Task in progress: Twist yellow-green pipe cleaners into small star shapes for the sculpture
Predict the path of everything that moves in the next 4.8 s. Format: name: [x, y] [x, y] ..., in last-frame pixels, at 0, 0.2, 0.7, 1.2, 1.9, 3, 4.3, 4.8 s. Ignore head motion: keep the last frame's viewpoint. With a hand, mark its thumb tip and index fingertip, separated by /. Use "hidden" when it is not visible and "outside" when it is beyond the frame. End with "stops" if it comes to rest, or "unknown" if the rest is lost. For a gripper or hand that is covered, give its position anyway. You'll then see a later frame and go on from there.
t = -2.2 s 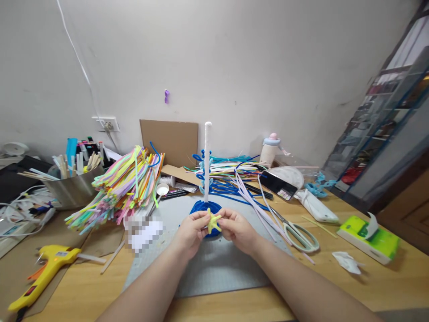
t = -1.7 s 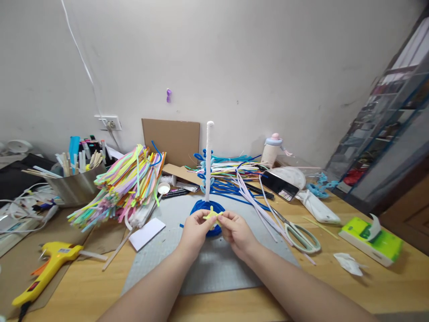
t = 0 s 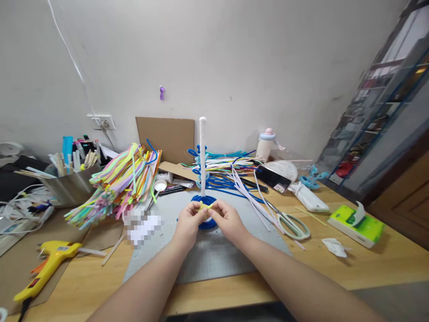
small yellow-green pipe cleaner star: [205, 208] [207, 212] [207, 213] [207, 214] [207, 223] [207, 216] stops
left hand: [210, 209]/[203, 210] [213, 212]/[205, 214] [213, 212]/[211, 212] [205, 207]/[205, 206] [214, 218]/[210, 220] [207, 211]/[208, 208] [213, 212]/[209, 214] [211, 211]/[208, 214]

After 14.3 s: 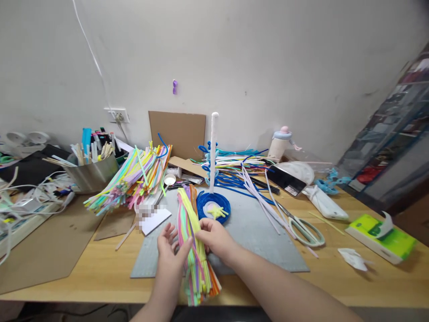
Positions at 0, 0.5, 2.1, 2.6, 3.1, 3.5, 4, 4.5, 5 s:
bundle of multicolored pastel pipe cleaners: [194, 243] [188, 245] [192, 254] [193, 253] [194, 253] [194, 253] [169, 242] [184, 252] [186, 249]
small bunch of yellow-green pipe cleaners: hidden hidden hidden [201, 227] [203, 230] [207, 229] [213, 222] [219, 207] [283, 165]
left hand: [190, 236]/[174, 225] [188, 228]/[177, 214] unknown
right hand: [197, 235]/[198, 234] [193, 242]/[192, 235] [193, 233]/[196, 229] [200, 232]/[196, 235] [197, 225]/[198, 226] [196, 221]/[199, 227] [202, 217]/[205, 223] [217, 197]/[217, 203] [278, 159]/[276, 164]

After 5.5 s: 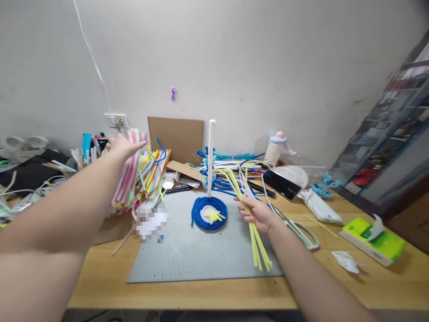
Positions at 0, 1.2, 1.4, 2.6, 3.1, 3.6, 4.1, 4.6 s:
small bunch of yellow-green pipe cleaners: [249, 217] [254, 213] [254, 214] [260, 218] [255, 206] stops
single long yellow-green pipe cleaner: hidden hidden hidden [227, 220] [250, 255] [262, 271] [265, 266] [267, 268]
right hand: [242, 199]/[239, 199] [247, 199]/[247, 199] [247, 199]/[247, 199] [244, 201]/[246, 203] [224, 208]/[222, 215] [227, 218]/[229, 220] [227, 217]/[229, 219] [227, 212]/[230, 213]

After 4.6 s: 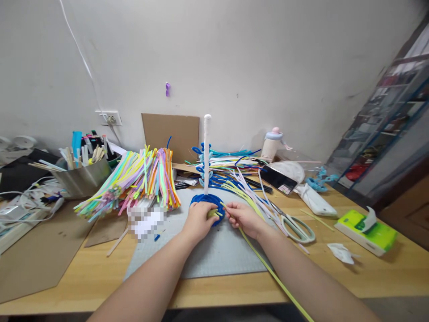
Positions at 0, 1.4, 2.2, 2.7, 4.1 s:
single long yellow-green pipe cleaner: [265, 264] [259, 260] [255, 261] [257, 262] [250, 260]
left hand: [219, 218]/[221, 209] [223, 210]/[217, 211] [222, 210]/[217, 210] [222, 210]/[217, 211] [217, 216]/[220, 217]

